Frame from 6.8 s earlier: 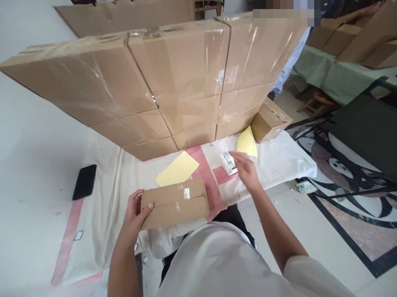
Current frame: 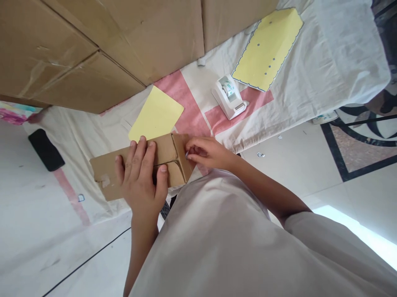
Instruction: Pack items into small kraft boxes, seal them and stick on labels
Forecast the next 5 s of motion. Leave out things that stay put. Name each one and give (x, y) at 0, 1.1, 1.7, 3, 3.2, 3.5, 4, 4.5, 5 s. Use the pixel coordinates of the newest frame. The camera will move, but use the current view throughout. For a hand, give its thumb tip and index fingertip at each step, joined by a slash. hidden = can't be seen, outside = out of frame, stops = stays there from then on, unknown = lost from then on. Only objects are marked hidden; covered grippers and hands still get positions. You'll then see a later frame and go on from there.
small kraft box with dark contents: (141, 167) (138, 167) (138, 168) (132, 166) (130, 166) (129, 165) (130, 164) (129, 166) (131, 169)
left hand: (163, 165)/(154, 140) (164, 164)/(155, 138) (164, 164)/(155, 139) (162, 162)/(150, 136) stops
right hand: (188, 157)/(188, 152) (197, 163)/(188, 158) (197, 164)/(187, 163) (196, 155)/(184, 151) (195, 156)/(182, 150) (195, 155)/(182, 148) (197, 158)/(184, 155) (198, 159)/(184, 154) (197, 159)/(183, 150)

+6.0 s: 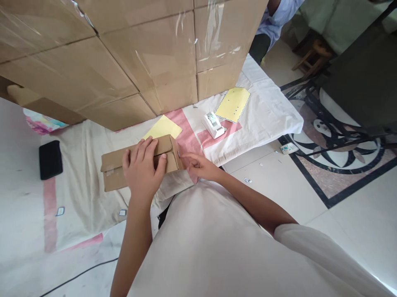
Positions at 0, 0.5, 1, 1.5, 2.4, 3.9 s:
small kraft box with dark contents: (141, 163) (135, 167) (123, 168) (133, 161) (134, 158) (201, 156)
left hand: (163, 155)/(159, 139) (160, 156)/(157, 140) (160, 159)/(149, 134) (160, 155)/(156, 137) (95, 169)/(96, 166) (176, 167)/(170, 147)
right hand: (189, 169)/(180, 157) (187, 163)/(178, 154) (159, 153)/(160, 129) (162, 153)/(163, 128) (165, 153)/(160, 130) (227, 188)/(240, 139)

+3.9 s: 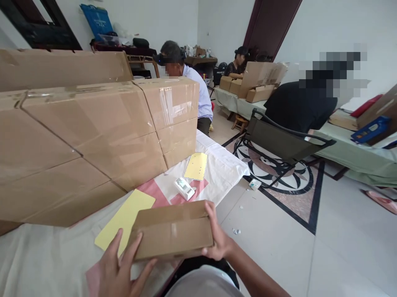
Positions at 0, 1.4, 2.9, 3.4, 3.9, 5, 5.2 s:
small kraft box with dark contents: (172, 231) hidden (201, 133) stops
small kraft box with open flaps: outside outside outside outside (63, 288) (77, 277) (70, 283)
pink wet wipes pack: outside outside hidden hidden (47, 295) (96, 269) (91, 270)
left hand: (148, 253)/(140, 233) (152, 264)/(152, 248) unknown

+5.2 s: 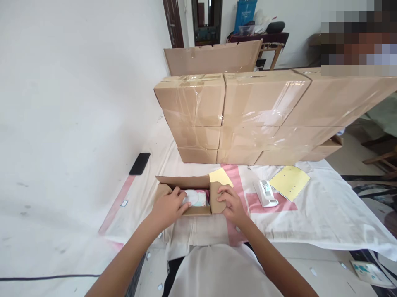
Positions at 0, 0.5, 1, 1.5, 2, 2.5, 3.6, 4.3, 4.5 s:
small kraft box with open flaps: (189, 197) (190, 220) (185, 222) (188, 222) (187, 217) (190, 212) (192, 194) (188, 195) (188, 195)
pink wet wipes pack: (193, 198) (191, 211) (184, 213) (184, 216) (185, 214) hidden hidden hidden hidden
left hand: (188, 202)/(186, 199) (191, 224)/(186, 227) (184, 248)/(190, 245) (181, 248)/(188, 245) (167, 230)/(150, 214) (170, 220)/(174, 213) (180, 197)/(182, 195) (199, 243)/(199, 231) (198, 231)/(206, 223)
right hand: (225, 206)/(219, 204) (224, 208)/(215, 197) (208, 202)/(203, 193) (208, 199)/(205, 193) (214, 198)/(210, 188) (213, 209)/(212, 210) (222, 252)/(219, 250) (225, 243)/(222, 235) (224, 251)/(222, 238)

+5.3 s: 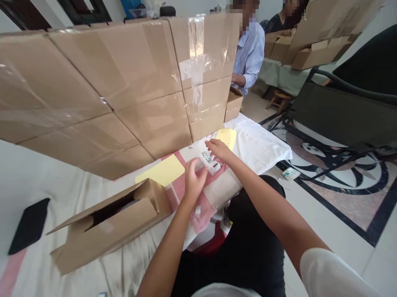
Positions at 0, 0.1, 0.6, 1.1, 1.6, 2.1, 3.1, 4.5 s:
left hand: (205, 169)/(202, 162) (209, 156)/(206, 149) (209, 152)/(210, 150) (221, 168)/(216, 151) (220, 168)/(215, 150) (221, 168)/(214, 150) (222, 166)/(213, 148) (206, 155)/(207, 151)
right hand: (205, 143)/(207, 149) (206, 141)/(208, 149) (207, 146)/(211, 151) (208, 145)/(212, 149) (208, 146)/(213, 150) (210, 148)/(212, 149) (219, 158)/(221, 160) (217, 168)/(225, 167)

